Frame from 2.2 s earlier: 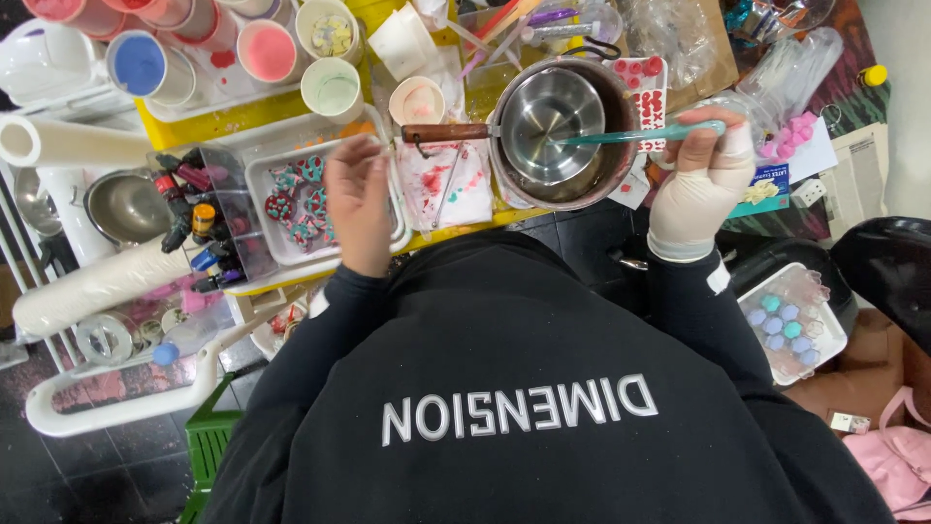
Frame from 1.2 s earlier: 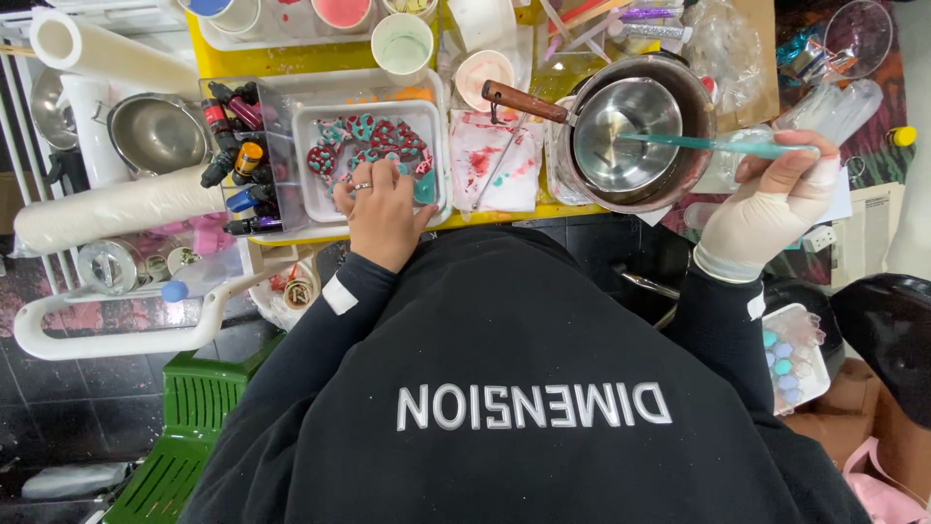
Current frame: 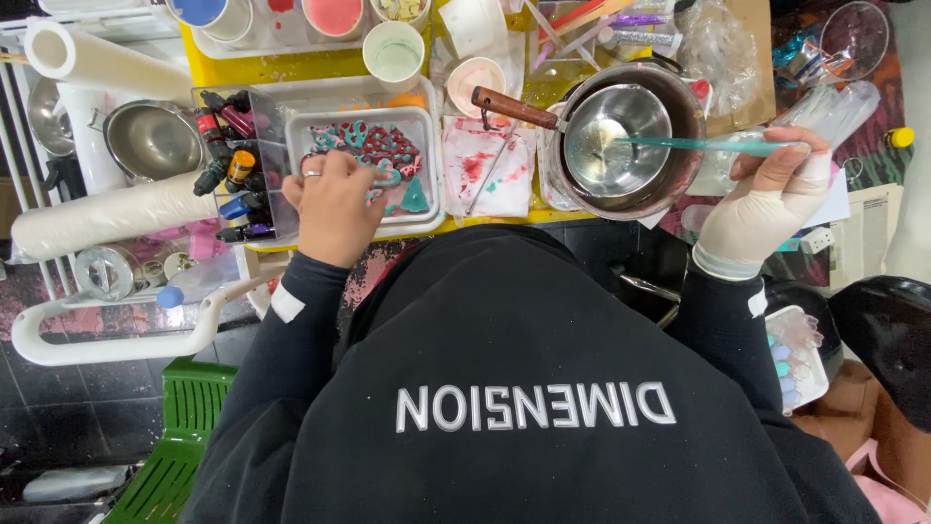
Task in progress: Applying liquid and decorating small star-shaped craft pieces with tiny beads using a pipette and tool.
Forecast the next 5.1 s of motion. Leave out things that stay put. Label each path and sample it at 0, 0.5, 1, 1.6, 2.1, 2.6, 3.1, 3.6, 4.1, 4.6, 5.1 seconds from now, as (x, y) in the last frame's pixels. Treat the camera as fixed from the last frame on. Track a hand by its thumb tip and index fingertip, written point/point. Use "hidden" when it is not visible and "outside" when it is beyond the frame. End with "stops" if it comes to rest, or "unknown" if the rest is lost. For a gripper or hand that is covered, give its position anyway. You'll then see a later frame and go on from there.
teal crescent craft piece: hidden hidden hidden (396, 175) (443, 207) (465, 207) (486, 207) (495, 206) (520, 201) (529, 210) (418, 191)
left hand: (384, 201)/(381, 184) (370, 207)/(385, 206) (383, 207)/(383, 204) (389, 192)/(393, 177) (448, 228)/(437, 197) (470, 222)/(465, 197) (491, 223)/(484, 197) (501, 221)/(495, 183) (520, 216)/(521, 185) (528, 228)/(532, 196) (434, 199)/(417, 181)
right hand: (799, 147)/(770, 142) (792, 151)/(760, 147) (790, 150)/(759, 145) (781, 151)/(751, 150) (790, 154)/(755, 150) (802, 155)/(771, 149) (792, 158)/(764, 152) (799, 150)/(767, 142) (823, 157)/(788, 150) (800, 153)/(763, 147) (795, 147)/(766, 146)

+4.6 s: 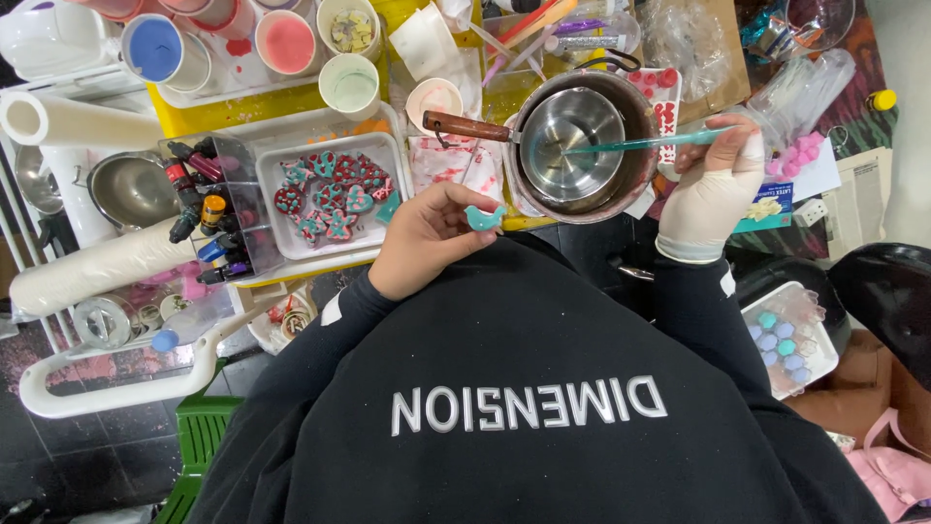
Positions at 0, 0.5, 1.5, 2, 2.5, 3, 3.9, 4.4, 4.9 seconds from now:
teal crescent craft piece: (484, 218) (378, 212) hidden hidden hidden hidden hidden hidden hidden
small red and pink craft piece: (381, 191) (381, 191) (381, 191) (381, 191) hidden hidden (390, 182) (462, 202) (511, 194)
left hand: (486, 237)/(486, 205) (395, 217)/(376, 202) (369, 234)/(353, 232) (362, 236)/(349, 232) (367, 207)/(388, 180) (374, 182)/(385, 172) (391, 195)/(389, 172) (464, 227)/(454, 171) (523, 204)/(524, 173)
right hand: (745, 130)/(712, 127) (741, 124)/(715, 125) (732, 122)/(700, 122) (751, 116)/(712, 119) (752, 129)/(717, 126) (758, 133)/(719, 137) (756, 133)/(721, 131) (749, 139)/(714, 140) (747, 151)/(714, 145)

